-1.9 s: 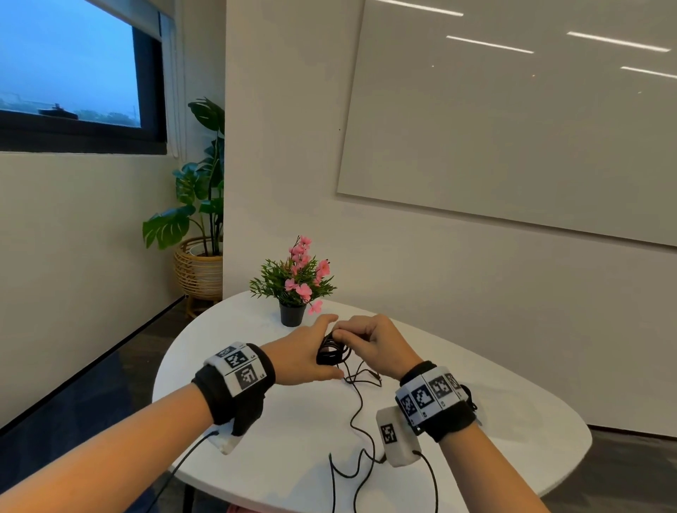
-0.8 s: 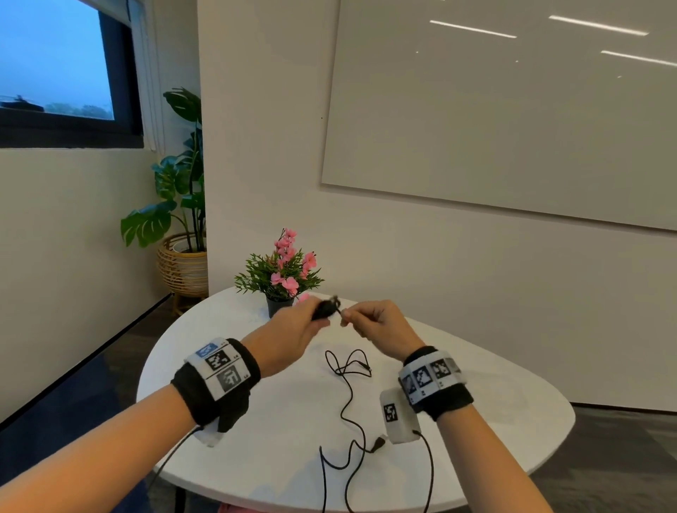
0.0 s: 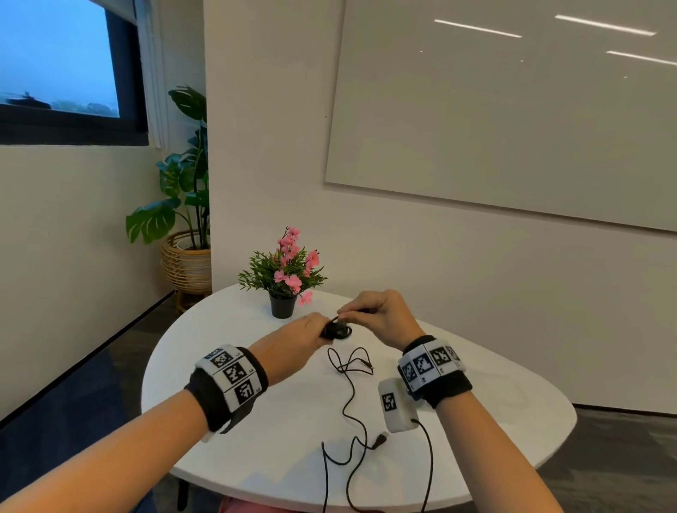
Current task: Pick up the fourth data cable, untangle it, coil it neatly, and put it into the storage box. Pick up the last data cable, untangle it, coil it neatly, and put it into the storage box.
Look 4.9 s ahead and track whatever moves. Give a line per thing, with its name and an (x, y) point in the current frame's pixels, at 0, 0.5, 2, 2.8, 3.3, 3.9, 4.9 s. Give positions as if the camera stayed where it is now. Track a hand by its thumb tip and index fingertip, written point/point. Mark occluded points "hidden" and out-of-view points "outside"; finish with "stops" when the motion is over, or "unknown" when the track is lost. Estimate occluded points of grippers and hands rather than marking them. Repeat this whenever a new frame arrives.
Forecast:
black data cable: (336, 330) (330, 305) (447, 369) (474, 385) (473, 392) (470, 394) hidden
left hand: (332, 333)/(330, 331) (324, 312)/(325, 320) (368, 398)/(370, 393) (274, 419)/(277, 407) (276, 424)/(279, 415) stops
right hand: (341, 315)/(338, 309) (338, 328)/(331, 317) (454, 370)/(459, 373) (476, 379)/(489, 395) (474, 389)/(486, 397) (483, 409)/(483, 383) (476, 399)/(476, 402)

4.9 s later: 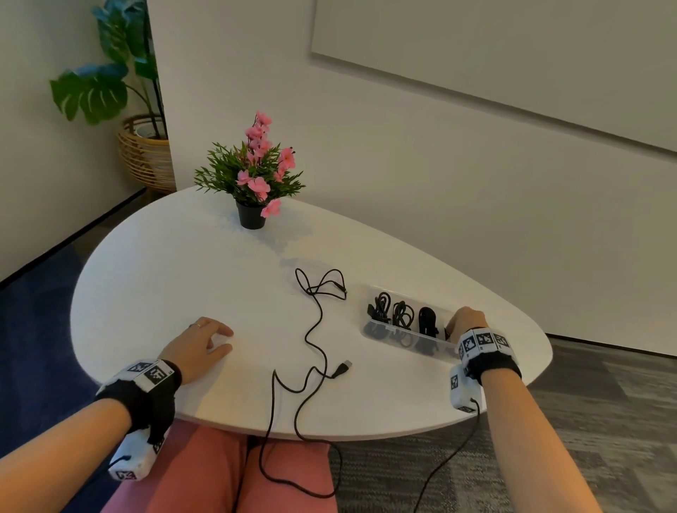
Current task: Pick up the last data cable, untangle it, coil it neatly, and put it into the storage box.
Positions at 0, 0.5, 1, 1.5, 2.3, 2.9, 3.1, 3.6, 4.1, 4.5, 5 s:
black data cable: (315, 347) (315, 347) (307, 373) (293, 358) (269, 307) (266, 324) (264, 337) (274, 325) (269, 330) (272, 328) (243, 293)
left hand: (228, 343)/(231, 335) (230, 346)/(232, 335) (280, 393)/(275, 395) (280, 331)/(297, 334) (218, 307)/(230, 320) (264, 300)/(264, 245) (264, 312)/(284, 274) (241, 293)/(251, 279) (204, 295)/(223, 288) (223, 280)/(249, 291) (171, 230)/(203, 216)
right hand: (452, 334)/(452, 336) (441, 315)/(443, 312) (315, 391)/(317, 371) (304, 368)/(311, 324) (424, 260)/(425, 245) (288, 303)/(274, 299) (280, 322)/(258, 318) (278, 312)/(287, 296) (269, 323)/(255, 338) (269, 303)/(253, 318) (240, 296)/(247, 338)

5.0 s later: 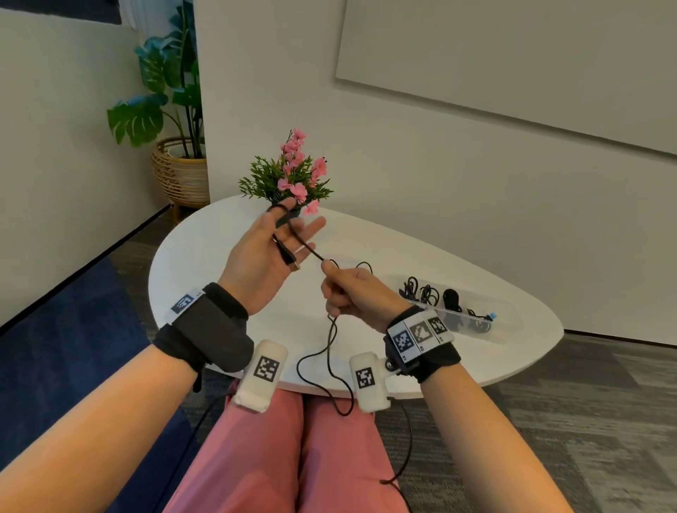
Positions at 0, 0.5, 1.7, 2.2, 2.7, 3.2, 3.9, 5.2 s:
black data cable: (320, 260) (325, 275) (315, 280) (314, 258) (254, 260) (306, 285) (262, 262) (257, 247)
left hand: (274, 210)/(296, 199) (318, 259)/(323, 292) (314, 261)/(315, 294) (309, 254)/(324, 276) (241, 214)/(258, 221) (327, 289)/(312, 308) (261, 238)/(274, 249) (267, 230)/(269, 238)
right hand: (320, 262)/(327, 293) (337, 267)/(327, 272) (318, 283)/(323, 291) (342, 262)/(343, 269) (298, 323)/(297, 349) (330, 271)/(342, 263) (292, 322)/(289, 334) (308, 297)/(302, 304)

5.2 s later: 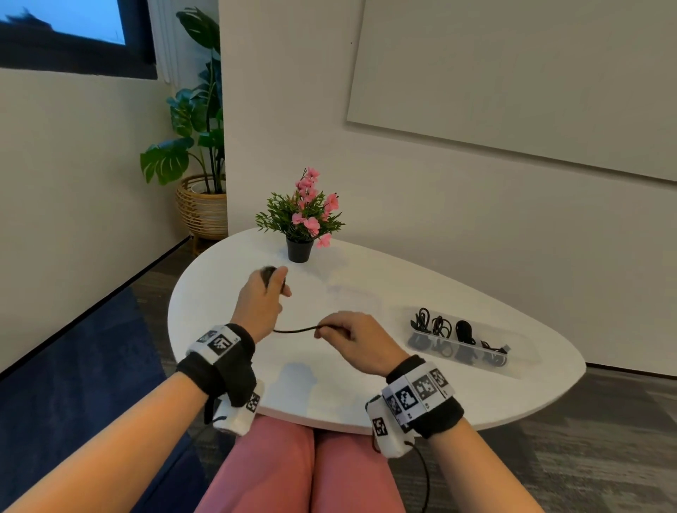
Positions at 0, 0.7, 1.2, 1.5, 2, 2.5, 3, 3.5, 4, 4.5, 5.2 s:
black data cable: (272, 280) (294, 284) (251, 270) (298, 322) (313, 342) (333, 332) (339, 345) (365, 346) (322, 286) (357, 329) (334, 277)
left hand: (281, 264)/(283, 271) (308, 283)/(317, 298) (253, 249)/(264, 260) (301, 299)/(301, 335) (328, 360)/(317, 288) (329, 343)/(316, 329) (338, 348)/(320, 342) (360, 344)/(350, 337) (317, 295)/(313, 300) (352, 333)/(340, 321) (325, 285)/(331, 284)
right hand: (319, 329)/(313, 336) (340, 303)/(340, 311) (328, 343)/(311, 341) (334, 312)/(330, 313) (317, 347)/(316, 326) (338, 328)/(336, 324) (349, 339)/(344, 331) (371, 284)/(361, 292) (339, 311)/(332, 302) (347, 274)/(336, 265) (337, 301)/(328, 292)

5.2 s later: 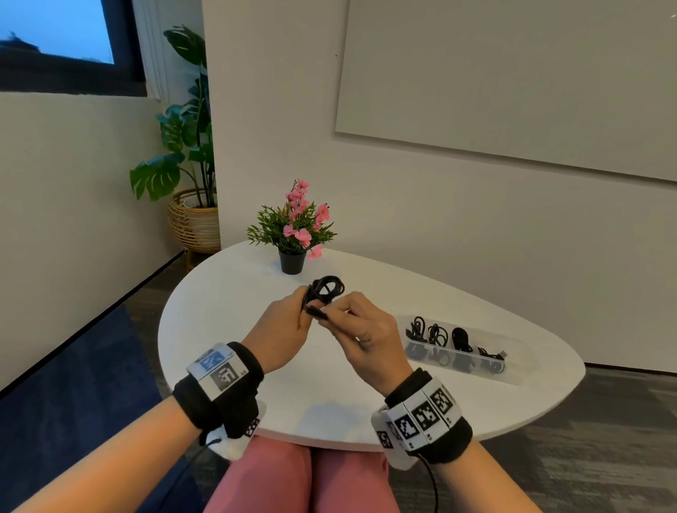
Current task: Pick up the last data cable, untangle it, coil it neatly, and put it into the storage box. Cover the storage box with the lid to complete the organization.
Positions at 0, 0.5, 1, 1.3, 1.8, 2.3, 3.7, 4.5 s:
black data cable: (323, 292) (323, 329) (317, 337) (347, 356) (397, 371) (519, 321) (507, 348) (504, 344)
left hand: (314, 300)/(321, 298) (313, 339)/(310, 331) (308, 349)/(305, 341) (320, 356)/(326, 347) (367, 379)/(376, 368) (343, 379)/(346, 363) (316, 387)/(318, 374) (314, 387)/(316, 376)
right hand: (325, 317)/(316, 308) (325, 316)/(324, 306) (316, 347)/(313, 326) (335, 369)/(334, 341) (381, 383)/(378, 364) (516, 333)/(523, 331) (512, 353)/(508, 349) (487, 357)/(491, 365)

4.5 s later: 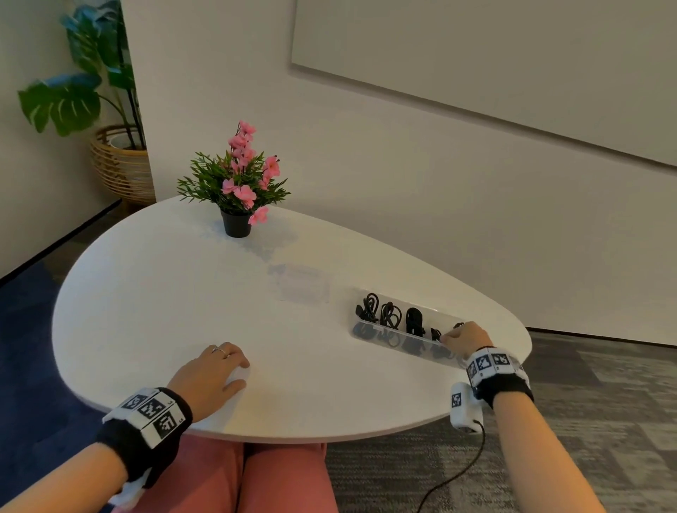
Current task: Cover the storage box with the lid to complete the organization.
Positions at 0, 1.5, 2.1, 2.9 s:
black data cable: (459, 329) (359, 355) stops
clear plastic storage box with lid: (415, 329) (304, 354) stops
left hand: (248, 375)/(253, 361) (241, 356)/(218, 299) (238, 397)/(247, 353) (244, 381)/(243, 357)
right hand: (440, 338)/(443, 346) (394, 299)/(372, 323) (349, 368)/(346, 344) (360, 374)/(347, 347)

